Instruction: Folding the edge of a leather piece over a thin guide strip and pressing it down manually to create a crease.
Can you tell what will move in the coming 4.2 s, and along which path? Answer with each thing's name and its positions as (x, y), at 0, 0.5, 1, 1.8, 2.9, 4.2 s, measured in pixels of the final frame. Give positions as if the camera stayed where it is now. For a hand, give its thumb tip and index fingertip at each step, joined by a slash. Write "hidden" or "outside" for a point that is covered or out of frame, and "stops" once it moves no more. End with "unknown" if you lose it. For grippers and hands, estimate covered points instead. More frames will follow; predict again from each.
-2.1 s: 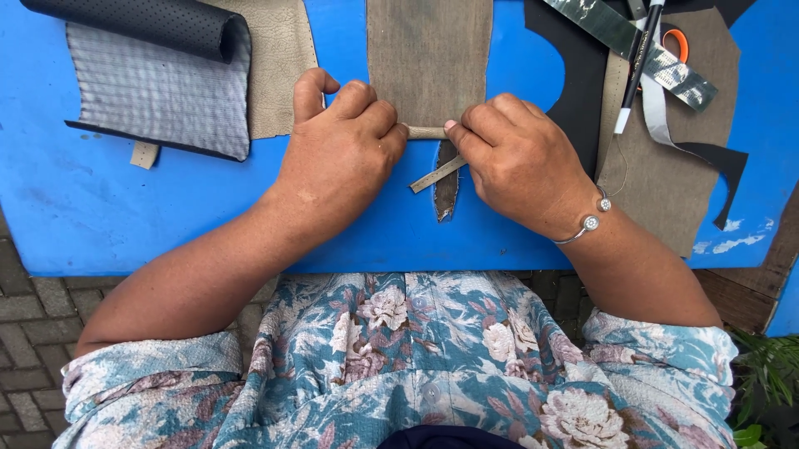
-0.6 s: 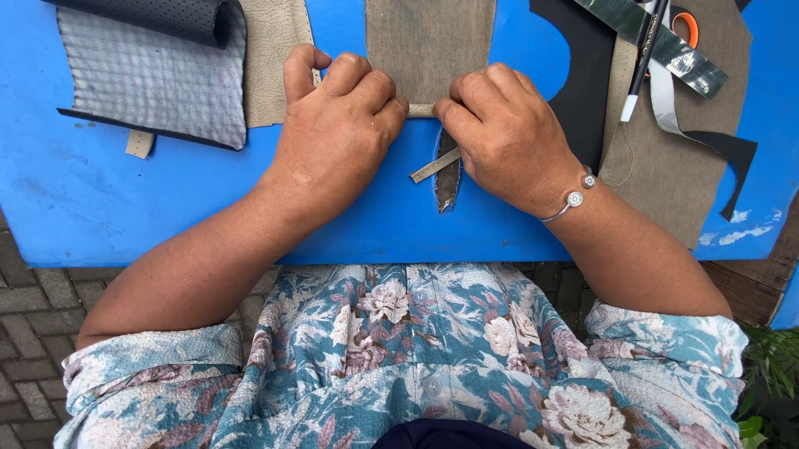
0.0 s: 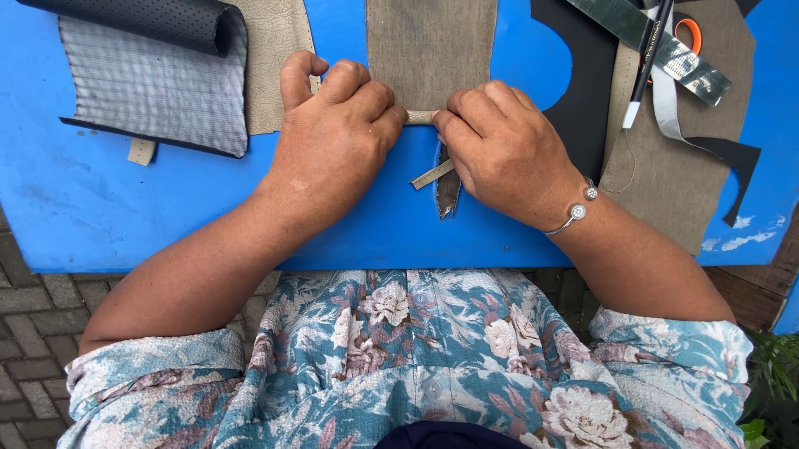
left hand: (384, 104)/(381, 120) (392, 95)/(393, 100) (399, 100)/(404, 95) (407, 100)/(398, 104) (401, 82)/(395, 100) (403, 80)/(396, 87)
right hand: (439, 124)/(440, 116) (448, 110)/(442, 103) (448, 104)/(445, 99) (441, 118)/(438, 104) (462, 98)/(456, 100) (463, 88)/(458, 82)

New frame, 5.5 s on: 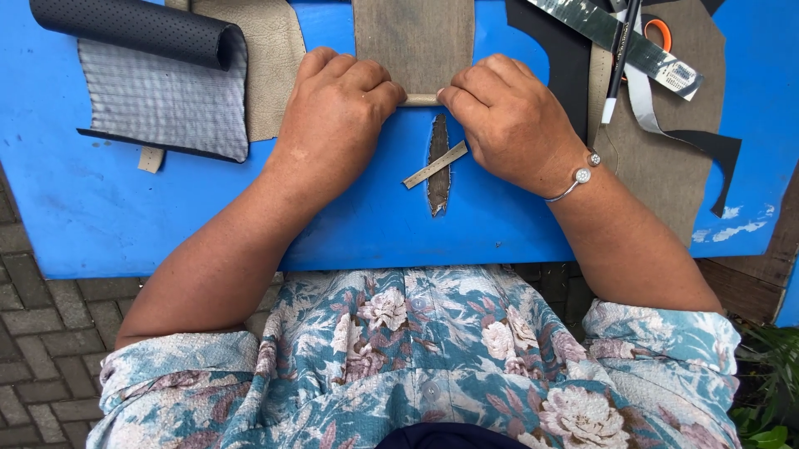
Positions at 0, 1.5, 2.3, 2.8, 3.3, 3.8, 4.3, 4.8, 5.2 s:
left hand: (393, 97)/(400, 92) (391, 111)/(399, 106) (388, 115)/(385, 114) (387, 111)/(385, 113) (385, 113)/(386, 113) (382, 111)/(384, 114) (377, 97)/(387, 93) (368, 100)/(382, 98) (376, 108)/(388, 96)
right hand: (450, 96)/(444, 92) (448, 109)/(448, 103) (431, 121)/(431, 110) (442, 117)/(439, 111) (445, 118)/(442, 110) (445, 107)/(443, 107) (452, 89)/(442, 93) (459, 93)/(454, 66) (450, 98)/(450, 87)

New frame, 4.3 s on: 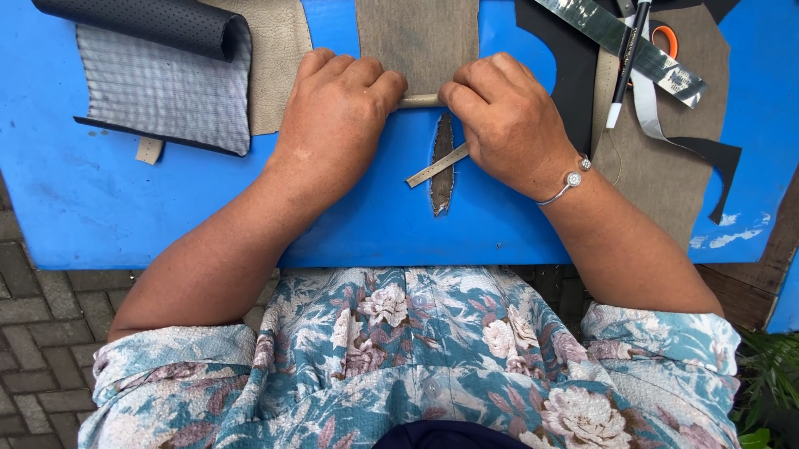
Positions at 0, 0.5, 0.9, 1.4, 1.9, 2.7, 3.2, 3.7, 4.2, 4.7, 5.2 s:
rectangular tan leather piece: (418, 52) (418, 48) (418, 48) (418, 50) (419, 46) (419, 46) (416, 46) (422, 50) (422, 46) (420, 47) (423, 33)
left hand: (382, 95)/(393, 92) (374, 98)/(387, 97) (381, 106)/(393, 95) (385, 93)/(382, 110) (393, 106)/(399, 107) (397, 99)/(404, 84) (391, 108)/(404, 90) (395, 106)/(403, 90) (396, 99)/(395, 90) (392, 101)/(398, 78) (390, 102)/(400, 69)
right hand: (459, 89)/(448, 93) (466, 93)/(461, 66) (456, 98)/(457, 88) (424, 120)/(417, 104) (449, 105)/(433, 95) (465, 86)/(455, 86) (466, 93)/(458, 95) (457, 97)/(456, 102) (433, 106)/(431, 97) (460, 96)/(447, 93) (469, 90)/(458, 72)

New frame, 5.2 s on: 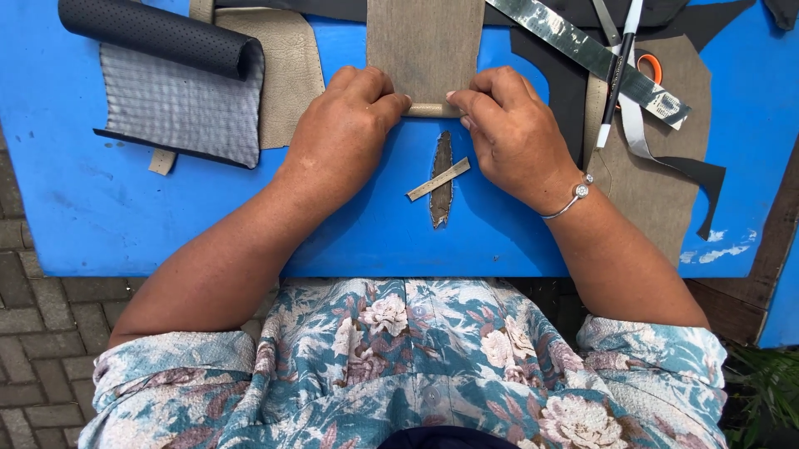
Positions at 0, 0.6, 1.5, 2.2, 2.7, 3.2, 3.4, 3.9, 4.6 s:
left hand: (393, 121)/(403, 90) (396, 112)/(406, 89) (398, 99)/(405, 89) (401, 104)/(402, 93) (393, 101)/(402, 90) (388, 89)/(393, 92) (390, 94)/(393, 96) (396, 92)/(395, 98) (395, 98)/(405, 81)
right hand: (468, 110)/(457, 93) (455, 99)/(454, 96) (427, 119)/(419, 110) (449, 110)/(439, 100) (449, 122)/(455, 102) (472, 87)/(460, 96) (467, 90)/(457, 96) (445, 97)/(438, 87) (451, 99)/(444, 88)

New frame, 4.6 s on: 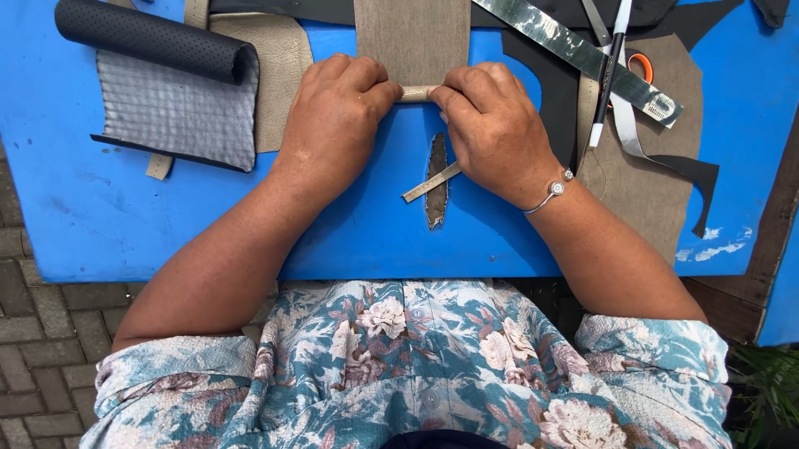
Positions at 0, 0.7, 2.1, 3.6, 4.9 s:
rectangular tan leather piece: (412, 51) (413, 60) (414, 61) (415, 63) (419, 76)
right hand: (443, 101)/(437, 90) (451, 95)/(440, 92) (454, 92)/(443, 93) (445, 98)/(440, 90) (447, 106)/(445, 105)

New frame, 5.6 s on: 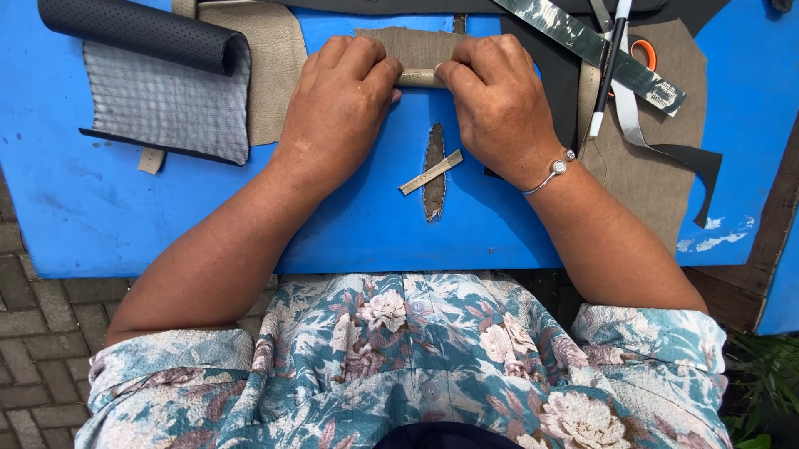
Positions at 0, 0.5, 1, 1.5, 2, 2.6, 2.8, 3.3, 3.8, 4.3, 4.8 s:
rectangular tan leather piece: (416, 60) (415, 59) (414, 55) (414, 49) (416, 76) (414, 67) (415, 75) (418, 82) (408, 93) (410, 52) (416, 48)
left hand: (398, 94)/(396, 65) (389, 76)/(394, 52) (388, 86)/(384, 57) (375, 58)/(380, 45) (385, 87)/(382, 70) (380, 76)/(387, 59) (385, 75)/(387, 67) (400, 77)/(386, 70) (382, 71)/(391, 59) outside outside
right hand: (454, 69)/(445, 70) (450, 69)/(441, 60) (444, 67)/(449, 66) (452, 56)/(449, 46) (454, 75)/(453, 74) (450, 72)/(449, 58) (450, 71)/(448, 65) (436, 98)/(436, 83) (450, 109)/(435, 110) (440, 127)/(420, 121) (459, 119)/(449, 124)

